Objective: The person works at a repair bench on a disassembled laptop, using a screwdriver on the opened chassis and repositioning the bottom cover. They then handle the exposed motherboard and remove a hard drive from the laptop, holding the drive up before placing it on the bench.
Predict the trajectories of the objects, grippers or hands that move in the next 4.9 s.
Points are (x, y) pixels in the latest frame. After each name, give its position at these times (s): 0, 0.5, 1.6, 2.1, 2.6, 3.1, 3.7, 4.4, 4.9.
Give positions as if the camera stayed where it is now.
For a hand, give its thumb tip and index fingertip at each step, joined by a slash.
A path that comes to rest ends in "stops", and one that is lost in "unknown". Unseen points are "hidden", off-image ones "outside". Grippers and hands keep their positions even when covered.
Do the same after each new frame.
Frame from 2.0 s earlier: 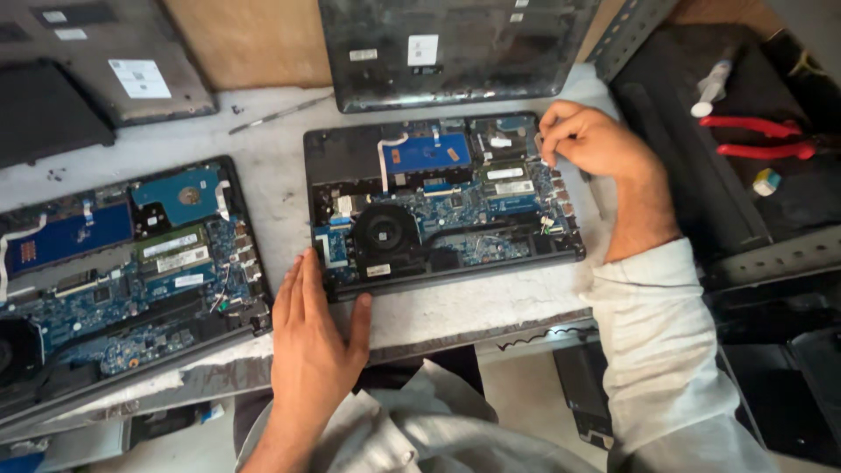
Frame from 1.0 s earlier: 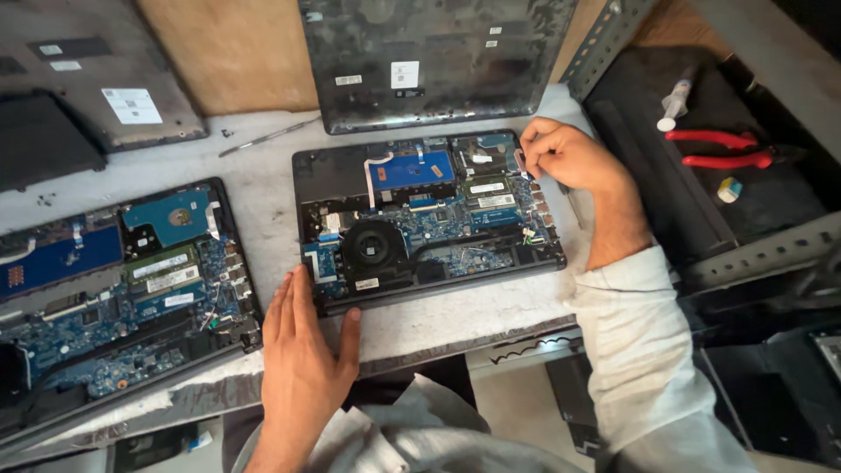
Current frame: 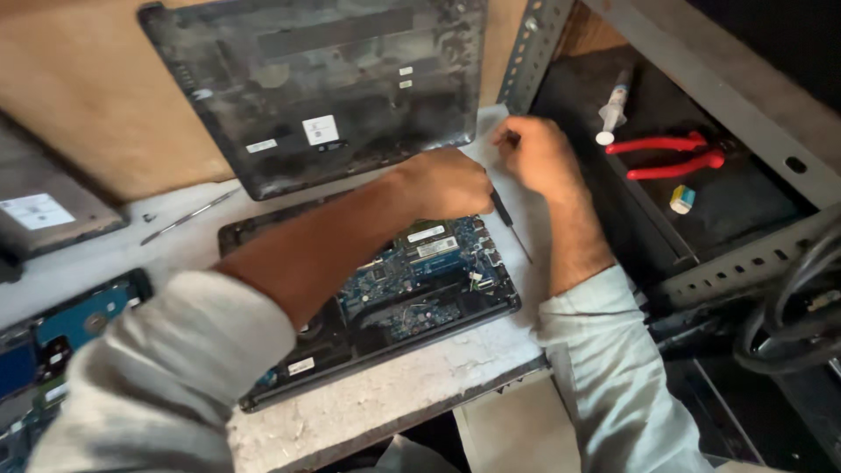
left hand: (467, 208)/(465, 209) (465, 218)/(459, 213) (467, 212)/(467, 207) (453, 221)/(456, 217) (454, 217)/(463, 217) (459, 218)/(463, 208) (442, 201)/(461, 179) (449, 229)/(453, 177) (450, 224)/(452, 164)
right hand: (506, 147)/(498, 138) (503, 141)/(498, 136) (503, 144)/(497, 137) (503, 144)/(494, 140) (502, 146)/(493, 142) (499, 147)/(491, 145) (495, 155)/(490, 151) (490, 158)/(489, 153) (489, 160)/(489, 154)

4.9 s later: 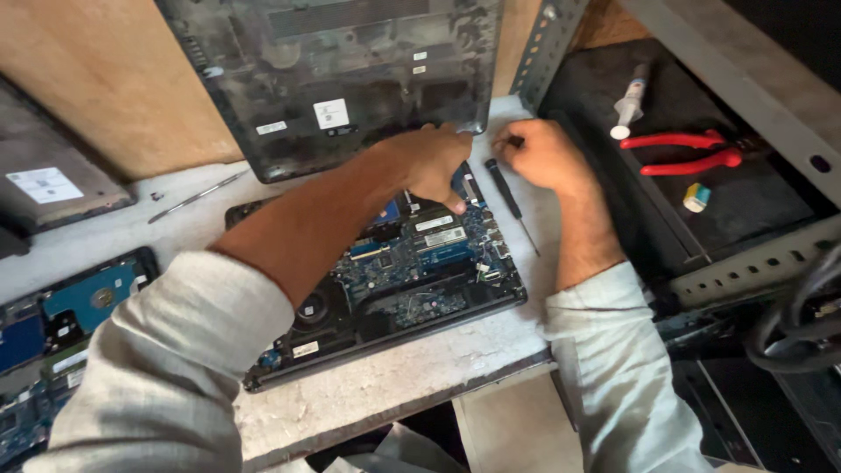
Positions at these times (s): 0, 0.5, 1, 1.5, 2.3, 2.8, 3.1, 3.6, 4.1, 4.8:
2.5-inch hard drive with white label and dark film-covered underside: (443, 193) (434, 183) (438, 183) (436, 173) (352, 147) (50, 246) (110, 218) (102, 226) stops
left hand: (457, 212)/(462, 152) (397, 206)/(436, 180) (395, 196)/(438, 185) (400, 183)/(425, 152) (274, 161)/(267, 124) outside (4, 236)/(25, 243) (10, 266)/outside (124, 314)/(125, 315) (123, 330)/(124, 320)
right hand: (499, 150)/(499, 144) (475, 166)/(465, 154) (475, 177)/(459, 153) (474, 176)/(455, 153) (479, 174)/(464, 150) (468, 169)/(457, 147) (470, 162)/(460, 142) stops

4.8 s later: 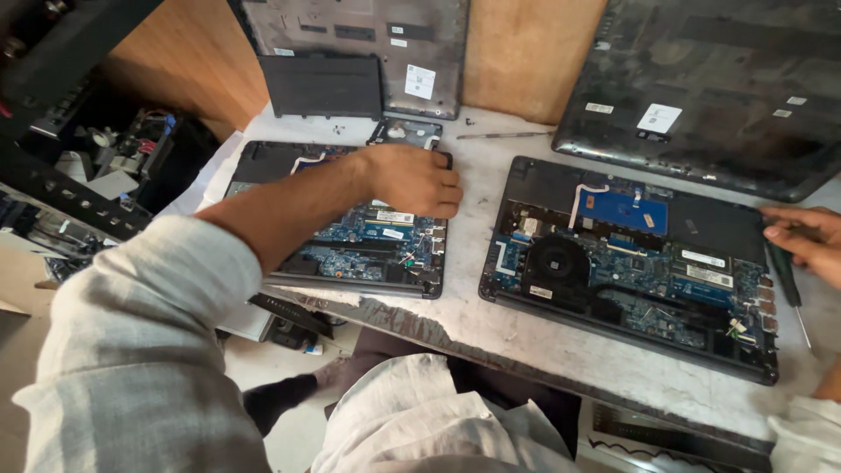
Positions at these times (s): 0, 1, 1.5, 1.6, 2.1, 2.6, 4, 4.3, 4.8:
left hand: (433, 207)/(438, 201) (408, 184)/(401, 164) (385, 187)/(367, 176) (378, 179)/(361, 173) (371, 157)/(355, 149) (372, 148)/(355, 137) (367, 152)/(364, 158) (373, 159)/(371, 160) (378, 164)/(372, 156)

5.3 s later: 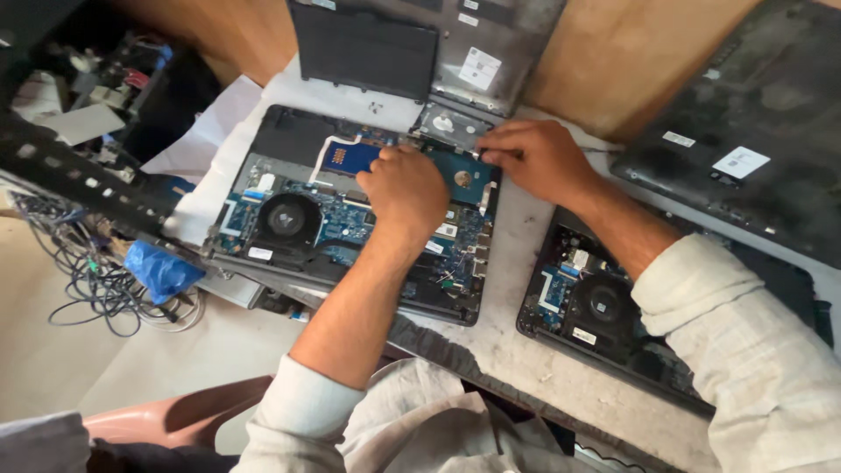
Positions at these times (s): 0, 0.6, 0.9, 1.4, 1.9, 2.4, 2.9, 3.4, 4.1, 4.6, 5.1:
2.5-inch hard drive with white label and dark film-covered underside: (453, 127) (453, 127) (450, 124) (454, 108) (463, 95) stops
left hand: (418, 171)/(399, 157) (421, 174)/(406, 159) (422, 176)/(404, 158) (421, 173)/(401, 156) (412, 173)/(404, 166) (388, 167)/(384, 158) (389, 171)/(389, 165) (390, 169)/(389, 167) (432, 158)/(412, 150) (424, 169)/(412, 163) (421, 170)/(409, 161)
right hand: (488, 160)/(481, 144) (473, 169)/(478, 137) (471, 158)/(472, 140) (463, 135)/(475, 123) (490, 92)/(492, 84) (442, 175)/(401, 176) (424, 175)/(408, 173) (428, 162)/(411, 165) (438, 152)/(415, 151) (500, 127)/(481, 112) (498, 222)/(466, 224)

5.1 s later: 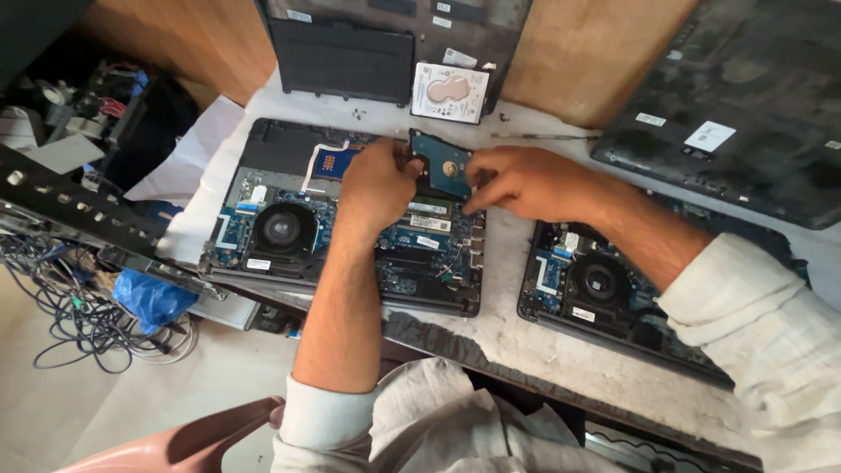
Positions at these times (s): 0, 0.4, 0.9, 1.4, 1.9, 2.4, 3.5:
2.5-inch hard drive with teal underside: (443, 167) (443, 164) (439, 162) (441, 159) (459, 163) (508, 171) (684, 209)
left hand: (418, 164)/(405, 157) (419, 162)/(406, 155) (417, 161)/(404, 155) (421, 156)/(417, 157) (429, 159)/(427, 159) (475, 164)/(474, 163) (668, 197)/(658, 195)
right hand: (498, 207)/(467, 211) (500, 203)/(471, 215) (490, 203)/(468, 212) (493, 201)/(478, 206) (567, 182)/(553, 174) (705, 270)/(699, 260) (748, 271)/(731, 273)

